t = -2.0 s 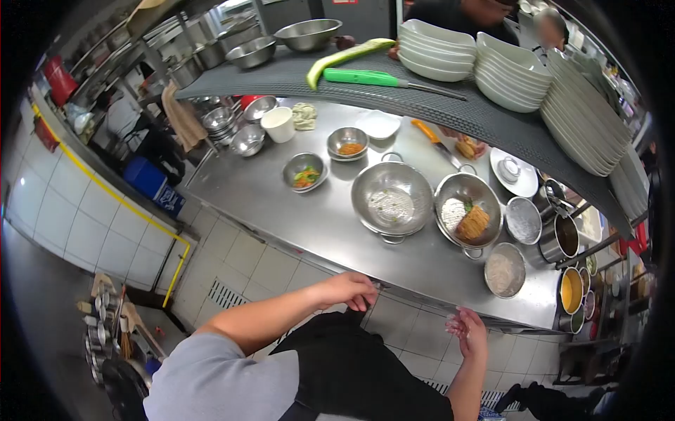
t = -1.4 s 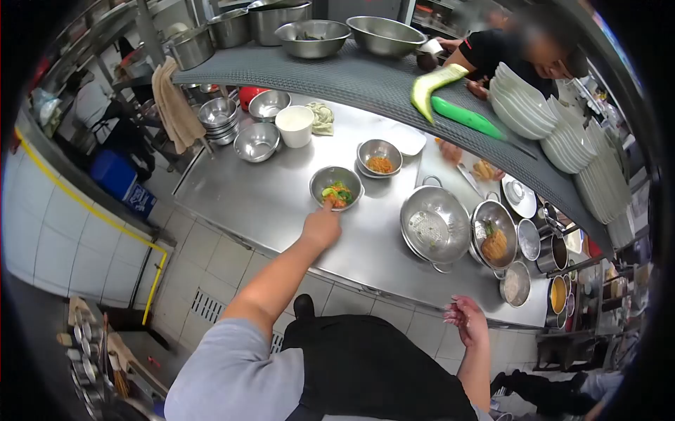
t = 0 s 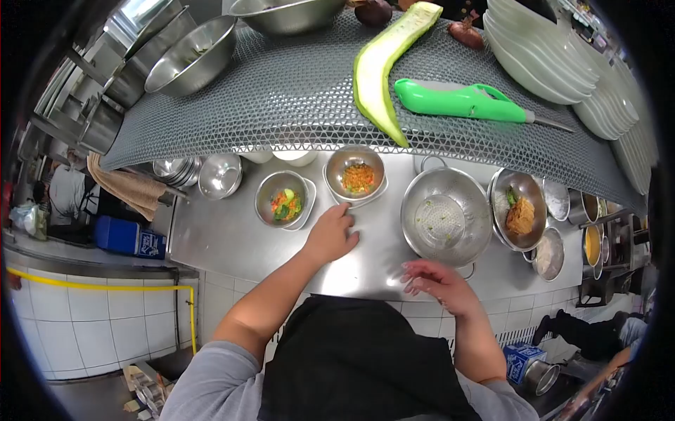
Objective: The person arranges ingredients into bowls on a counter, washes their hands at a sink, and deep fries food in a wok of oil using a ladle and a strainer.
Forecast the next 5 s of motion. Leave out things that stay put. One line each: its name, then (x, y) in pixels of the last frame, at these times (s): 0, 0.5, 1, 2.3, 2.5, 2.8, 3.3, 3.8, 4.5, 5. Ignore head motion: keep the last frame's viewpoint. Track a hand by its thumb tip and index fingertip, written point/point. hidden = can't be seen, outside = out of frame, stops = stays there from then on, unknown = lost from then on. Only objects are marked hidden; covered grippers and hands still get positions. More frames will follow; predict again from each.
steel bowl of diced carrots: (354, 174) (355, 218) (355, 218) (355, 218) (355, 218) (355, 218) (355, 218) (355, 218) hidden hidden
left hand: (356, 235)/(349, 226) (323, 262)/(320, 255) (356, 225)/(357, 218) (341, 214)/(337, 210) (315, 235)/(314, 227) (249, 303)/(247, 303) (230, 358)/(230, 362) (164, 321)/(162, 320) (183, 344)/(186, 346) (151, 305)/(155, 308)
right hand: (416, 283)/(407, 267) (395, 264)/(386, 253) (409, 280)/(400, 268) (410, 289)/(401, 277) (390, 285)/(381, 274) (350, 284)/(340, 265) (211, 275)/(212, 267) (149, 253)/(152, 254) (103, 241)/(108, 243) (105, 221)/(109, 221)

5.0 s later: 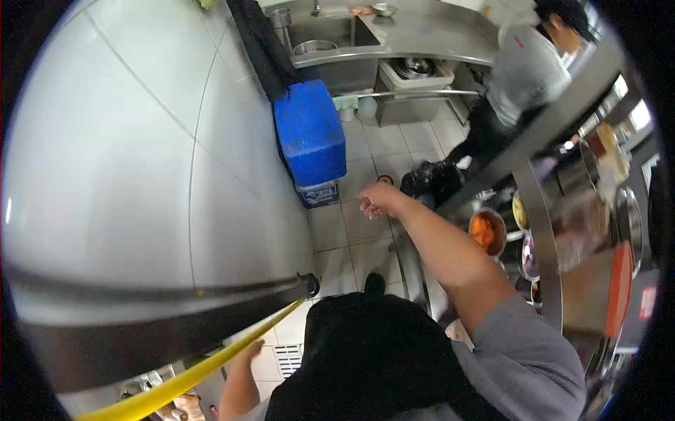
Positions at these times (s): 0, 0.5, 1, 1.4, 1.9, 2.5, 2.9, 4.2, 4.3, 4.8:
left hand: (265, 343)/(263, 342) (290, 286)/(288, 291) (303, 145)/(300, 153) (316, 138)/(309, 150) (331, 9)/(327, 14) (326, 18)/(332, 20) (336, 13)/(341, 14) (329, 21)/(334, 22) (317, 20)/(323, 20) (320, 13)/(312, 14)
right hand: (357, 194)/(359, 199) (343, 114)/(350, 119) (378, 68)/(378, 73) (391, 42)/(388, 47) (368, 18)/(368, 22) (340, 6)/(339, 9) (339, 19)/(336, 19) (331, 8)/(329, 8) stops

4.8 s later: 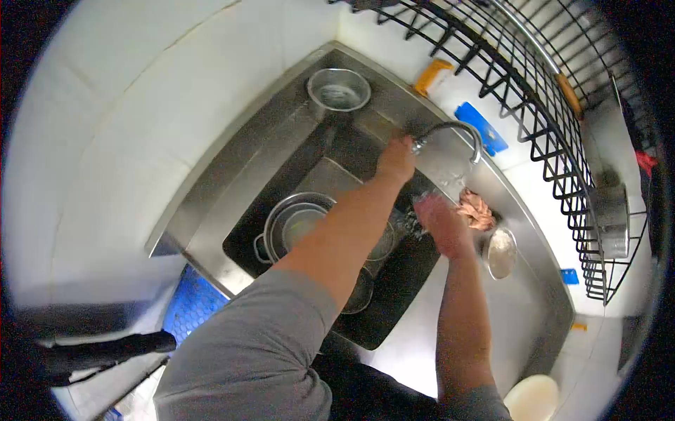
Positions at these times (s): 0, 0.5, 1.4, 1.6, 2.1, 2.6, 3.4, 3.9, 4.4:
chrome faucet handle: (415, 145) (408, 173) hidden hidden hidden hidden hidden hidden hidden
left hand: (413, 159)/(402, 141) (266, 342)/(257, 328) outside outside outside outside unknown
right hand: (426, 216)/(420, 212) (412, 265)/(412, 257) outside outside outside unknown

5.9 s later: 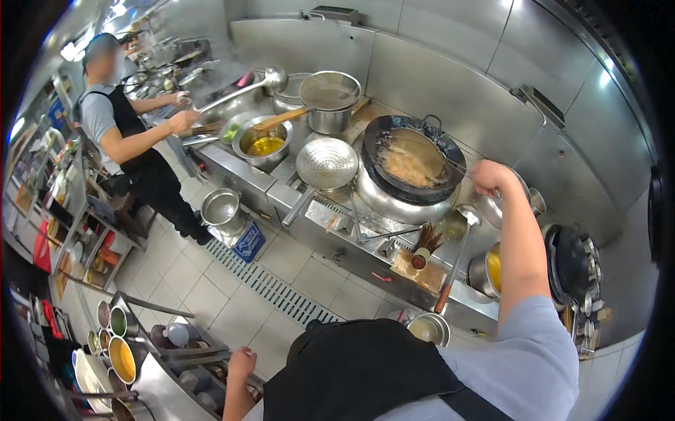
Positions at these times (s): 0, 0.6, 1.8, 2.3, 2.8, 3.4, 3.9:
wire mesh strainer with metal handle: (416, 154) (401, 161) (414, 162) hidden hidden hidden hidden
left hand: (254, 354)/(249, 351) (267, 338)/(263, 337) (309, 415)/(308, 418) outside outside outside outside
right hand: (478, 183)/(478, 189) (459, 222)/(455, 212) (325, 294)/(313, 289) (332, 330)/(320, 323) (280, 400)/(269, 392) (299, 395)/(288, 387) (340, 323)/(330, 312)

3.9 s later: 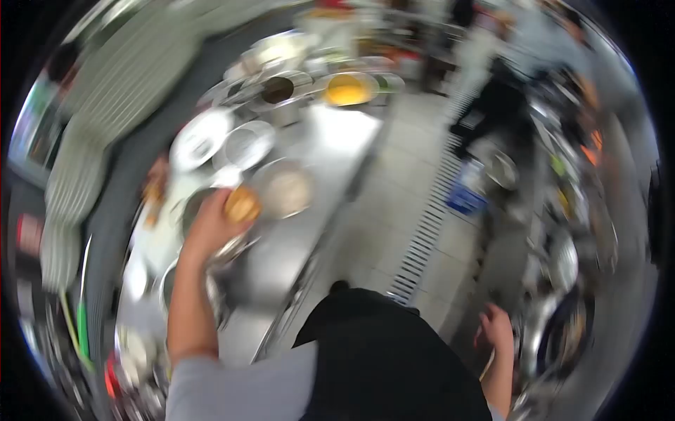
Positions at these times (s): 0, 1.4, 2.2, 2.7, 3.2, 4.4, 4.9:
wire mesh strainer with metal handle: hidden (567, 341) (568, 332) (566, 327) (566, 333) hidden hidden
pieces of pork belly: (242, 204) (564, 356) (564, 356) hidden hidden hidden hidden
left hand: (248, 221)/(237, 191) (582, 361)/(582, 371) (539, 280)/(543, 277) (465, 248)/(468, 241) (444, 249)/(445, 241) (215, 246)/(217, 245) (213, 234)/(211, 232)
right hand: (483, 316)/(488, 304) (524, 374)/(531, 377) (528, 385)/(533, 381) (533, 379)/(538, 377) (468, 326)/(472, 329) (441, 294)/(442, 284) (411, 299)/(417, 292)

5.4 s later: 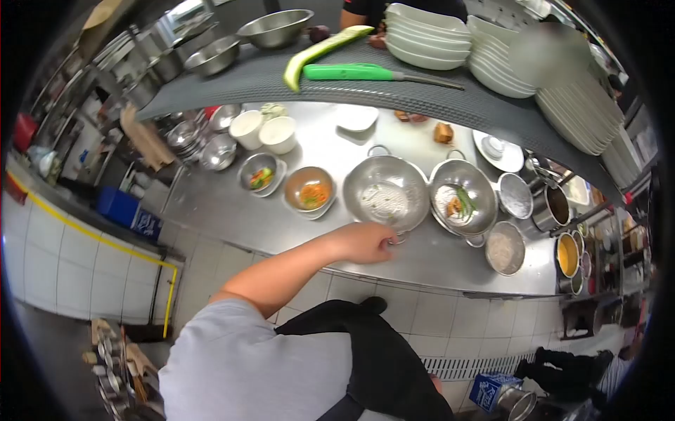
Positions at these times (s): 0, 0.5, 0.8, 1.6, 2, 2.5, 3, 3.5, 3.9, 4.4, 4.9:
beige towel: (146, 138) (146, 138) (146, 138) (129, 137) (131, 135) (120, 130) (137, 152) (135, 139) (121, 147) hidden hidden
left hand: (391, 258)/(391, 244) (231, 235)/(224, 206) (139, 135)/(119, 140) (130, 144)/(138, 132) (146, 158)/(154, 151) (141, 146)/(148, 138) (147, 155)/(150, 158) (162, 163)/(167, 159) (290, 284)/(304, 280) (352, 330)/(366, 320) (424, 351)/(431, 347)
right hand: (426, 372)/(429, 371) (403, 361)/(405, 359) (366, 314)/(371, 308) (136, 144)/(147, 134) (136, 146)/(147, 143) (149, 162)/(154, 151) (209, 254)/(217, 254) (309, 355)/(317, 359) (330, 383)/(331, 390) (342, 401)/(341, 403) (344, 410)/(344, 412)

